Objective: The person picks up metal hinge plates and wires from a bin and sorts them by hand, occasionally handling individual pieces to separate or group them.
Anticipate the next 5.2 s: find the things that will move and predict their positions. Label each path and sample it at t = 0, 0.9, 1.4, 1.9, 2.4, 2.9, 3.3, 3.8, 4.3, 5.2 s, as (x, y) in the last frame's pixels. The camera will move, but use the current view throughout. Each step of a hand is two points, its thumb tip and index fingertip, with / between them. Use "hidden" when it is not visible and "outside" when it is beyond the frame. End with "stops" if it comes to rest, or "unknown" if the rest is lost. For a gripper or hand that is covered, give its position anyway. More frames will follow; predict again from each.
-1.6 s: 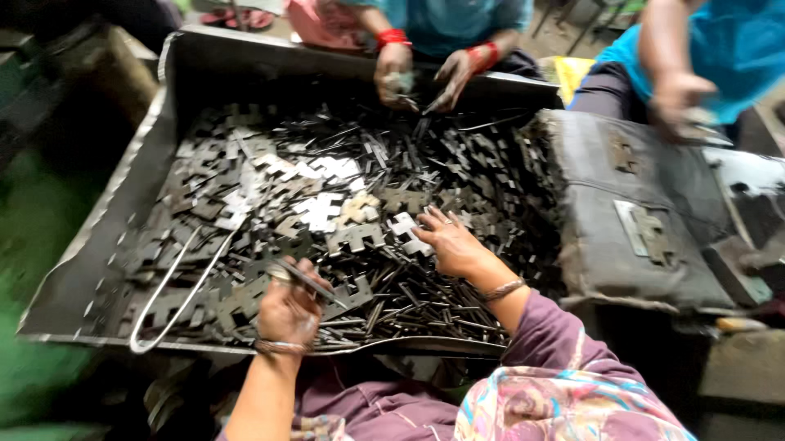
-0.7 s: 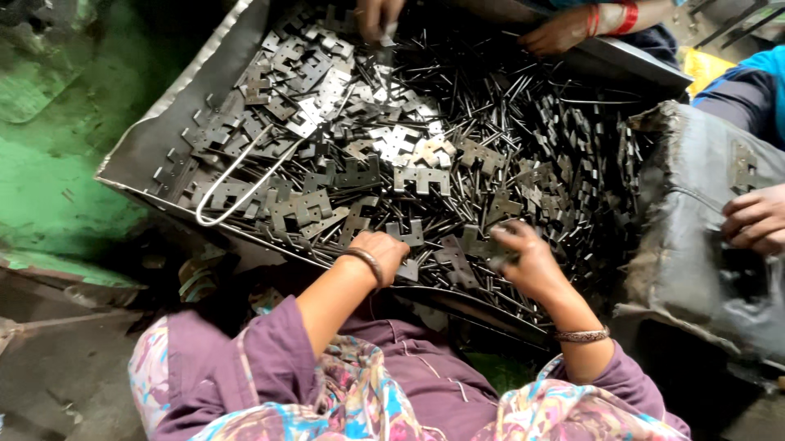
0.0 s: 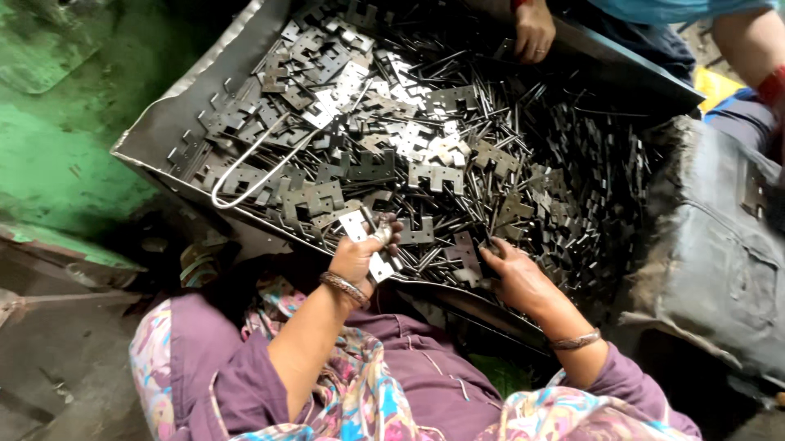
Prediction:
silver hinge plate: (368, 243) (415, 255) outside (738, 281) (738, 281) (738, 281) hidden hidden hidden hidden
dark hinge plate: (487, 249) (430, 270) outside (746, 284) (746, 284) (746, 284) hidden hidden hidden hidden
silver hinge plate: hidden hidden (353, 216) (378, 211) (392, 232) (403, 247) (468, 246) (784, 277) (729, 281) hidden
dark hinge plate: hidden hidden hidden (469, 258) (532, 250) (492, 233) (471, 230) (784, 277) (737, 284) hidden
silver hinge plate: hidden hidden hidden hidden hidden hidden hidden (344, 212) (350, 211) (560, 235)
dark hinge plate: hidden hidden hidden hidden hidden hidden hidden hidden (538, 202) (563, 229)
left hand: (387, 236)/(392, 220) (424, 247)/(442, 242) (356, 243)/(373, 237) (385, 218)/(391, 208) (390, 259)/(397, 259) (413, 236)/(420, 219) (472, 280)/(449, 232) (336, 216)/(346, 206) (348, 172)/(356, 152) (416, 223)/(415, 219)
right hand: (492, 282)/(486, 244) (448, 301)/(428, 257) (766, 282)/outside (472, 269)/(471, 223) (533, 263)/(530, 249) (500, 257)/(516, 223) (481, 266)/(488, 228) (767, 292)/outside (526, 212)/(539, 186) (571, 263)/(567, 229)

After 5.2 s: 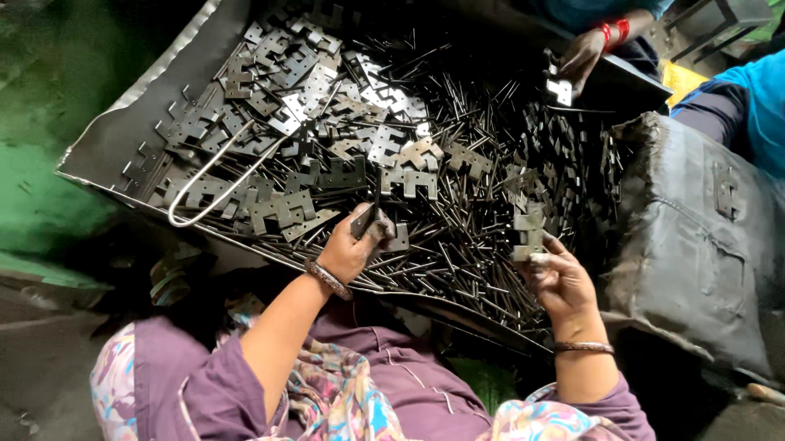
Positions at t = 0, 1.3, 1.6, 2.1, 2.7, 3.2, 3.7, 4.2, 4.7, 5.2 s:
silver hinge plate: (527, 233) hidden (704, 286) (704, 286) hidden hidden hidden hidden hidden hidden
dark hinge plate: (530, 227) hidden (712, 288) (712, 288) hidden hidden hidden hidden hidden hidden
silver hinge plate: hidden hidden (367, 209) (366, 224) (366, 238) (352, 270) (375, 260) (726, 251) (695, 273) (695, 273)
dark hinge plate: hidden hidden hidden hidden (460, 235) (463, 234) (387, 263) (726, 251) (701, 275) (701, 275)
silver hinge plate: hidden hidden hidden hidden hidden hidden hidden hidden (375, 171) (362, 184)
left hand: (383, 230)/(382, 226) (386, 258)/(399, 242) (367, 205)/(377, 175) (395, 272)/(394, 257) (383, 250)/(388, 244) (366, 248)/(377, 236) (396, 262)/(405, 242) (303, 231)/(303, 206) (349, 198)/(355, 172) (376, 216)/(362, 209)
right hand: (539, 260)/(534, 226) (699, 264)/(724, 246) (498, 220)/(516, 181) (539, 209)/(543, 196) (477, 230)/(477, 221) (484, 263)/(481, 238) (412, 288)/(407, 248) (716, 279)/(743, 263) (431, 268)/(392, 249) (474, 257)/(462, 232)

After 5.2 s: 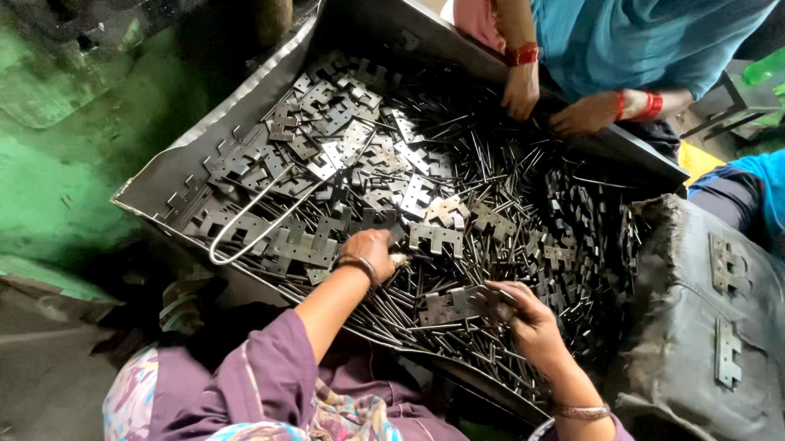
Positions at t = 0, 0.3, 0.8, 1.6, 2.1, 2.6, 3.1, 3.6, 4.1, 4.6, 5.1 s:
silver hinge plate: (405, 230) (395, 230) (395, 246) (395, 276) (562, 282) (702, 349) (702, 349) (702, 349) hidden hidden hidden
dark hinge plate: (491, 303) (528, 296) (484, 300) (480, 278) (565, 284) (706, 352) (706, 352) (706, 352) hidden hidden hidden
silver hinge plate: hidden hidden hidden hidden hidden hidden (423, 247) (426, 275) (448, 298) (430, 286) (509, 320)
dark hinge plate: hidden hidden hidden hidden hidden hidden (424, 305) (497, 310) (532, 307) (436, 293) (512, 325)
left hand: (404, 257)/(390, 248) (398, 239)/(396, 230) (371, 249)/(375, 244) (409, 256)/(421, 248) (392, 224)/(406, 199) (399, 242)/(397, 244) (409, 246)/(406, 244) (419, 281)/(424, 267) (448, 282)/(454, 279) (446, 294)/(444, 286) (294, 263)/(312, 224)
right hand: (499, 309)/(489, 282) (537, 274)/(534, 269) (491, 296)/(485, 279) (485, 289)/(489, 251) (578, 311)/(581, 279) (644, 321)/(656, 286) (455, 316)/(427, 285) (505, 317)/(505, 281) (541, 308)/(526, 279) (447, 325)/(447, 289) (523, 336)/(511, 304)

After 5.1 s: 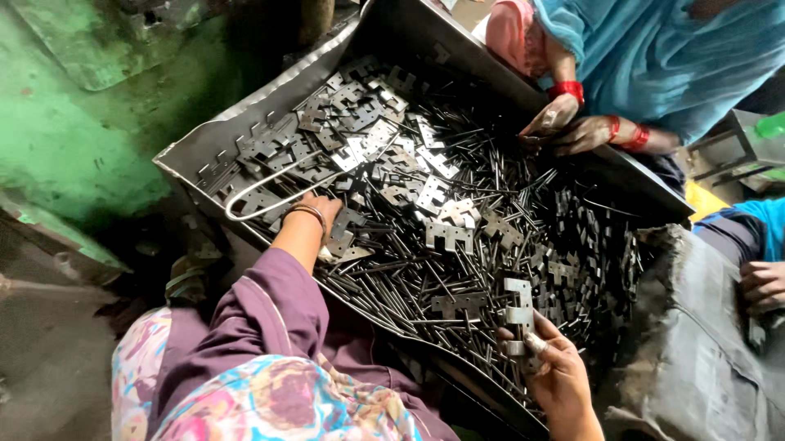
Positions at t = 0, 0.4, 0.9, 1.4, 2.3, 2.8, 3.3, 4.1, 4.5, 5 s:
silver hinge plate: (519, 318) (633, 330) (730, 358) hidden hidden hidden hidden hidden hidden hidden
dark hinge plate: (521, 323) (637, 328) (735, 363) hidden hidden hidden hidden hidden hidden hidden
silver hinge plate: hidden hidden hidden (401, 277) (355, 246) (459, 298) (732, 371) hidden hidden hidden
dark hinge plate: (459, 305) (459, 305) (459, 305) (465, 300) (473, 281) (460, 286) (735, 372) hidden hidden hidden
silver hinge plate: hidden hidden hidden hidden hidden hidden hidden (425, 291) (438, 279) (457, 314)
dark hinge plate: hidden hidden hidden hidden hidden hidden hidden (521, 249) (618, 329) (481, 306)
left hand: (316, 245)/(336, 211) (337, 252)/(342, 241) (391, 277)/(404, 265) (404, 278)/(402, 268) (365, 266)/(373, 217) (465, 318)/(450, 280) (343, 267)/(333, 220) (426, 301)/(426, 286) (423, 233)/(438, 242) (464, 302)/(476, 284)
right hand: (531, 335)/(521, 306) (638, 349)/(635, 322) (628, 316)/(649, 293) (485, 317)/(475, 290) (467, 300)/(470, 279) (468, 318)/(468, 294) (746, 392)/(764, 369) (529, 250)/(525, 239) (641, 339)/(631, 319) (493, 313)/(501, 276)

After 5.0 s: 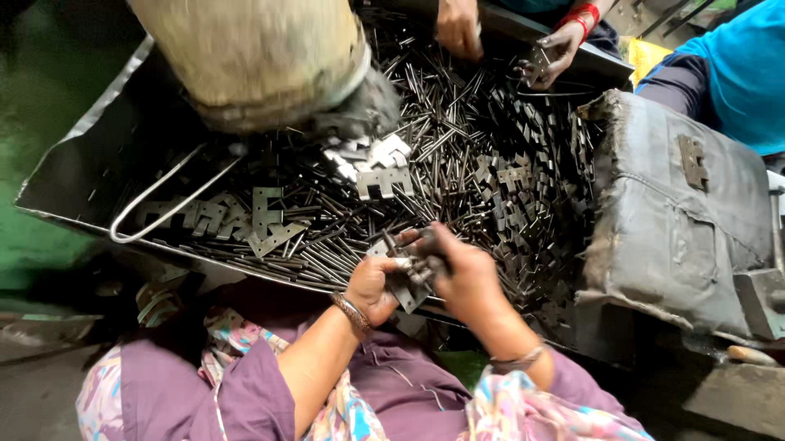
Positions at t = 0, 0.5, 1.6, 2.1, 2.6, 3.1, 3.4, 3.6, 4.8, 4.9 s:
U-shaped wire tool: (172, 196) (172, 196) (178, 162) (212, 186) (256, 217) (310, 257) (341, 241) (323, 248) (293, 31) (289, 13)
silver hinge plate: (402, 276) (513, 259) hidden hidden hidden hidden hidden hidden hidden hidden
dark hinge plate: (424, 260) (515, 263) hidden hidden hidden hidden hidden hidden hidden hidden
left hand: (407, 261)/(416, 238) (428, 287)/(444, 271) (216, 204)/(184, 188) (245, 170)/(251, 166) (167, 251)/(165, 261) (300, 331)/(285, 330) (345, 333)/(341, 328) (348, 326)/(354, 310) (170, 257)/(188, 251) (177, 252)/(195, 247)
right hand: (435, 264)/(433, 225) (527, 280)/(520, 250) (506, 211)/(496, 185) unknown

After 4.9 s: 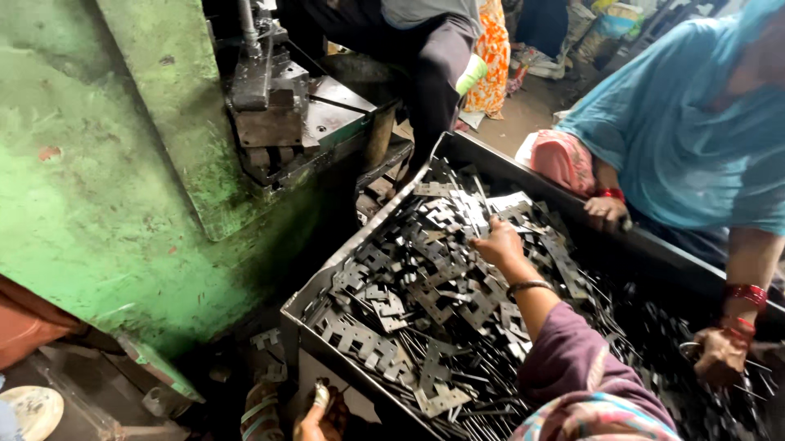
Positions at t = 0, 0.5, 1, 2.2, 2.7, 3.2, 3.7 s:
U-shaped wire tool: (478, 211) (479, 232) (490, 293) (527, 261) (498, 242) (532, 379) (515, 331)
left hand: (321, 380)/(334, 378) (329, 371)/(339, 371) (311, 388)/(317, 384) (332, 392)/(323, 416) (329, 395)/(331, 399) (317, 398)/(316, 395) (326, 399)/(329, 393)
right hand: (468, 242)/(492, 220) (479, 252)/(487, 244) (525, 336)/(514, 288) (532, 299)/(557, 263) (511, 278)/(524, 245) outside/(572, 369) (546, 394)/(557, 339)

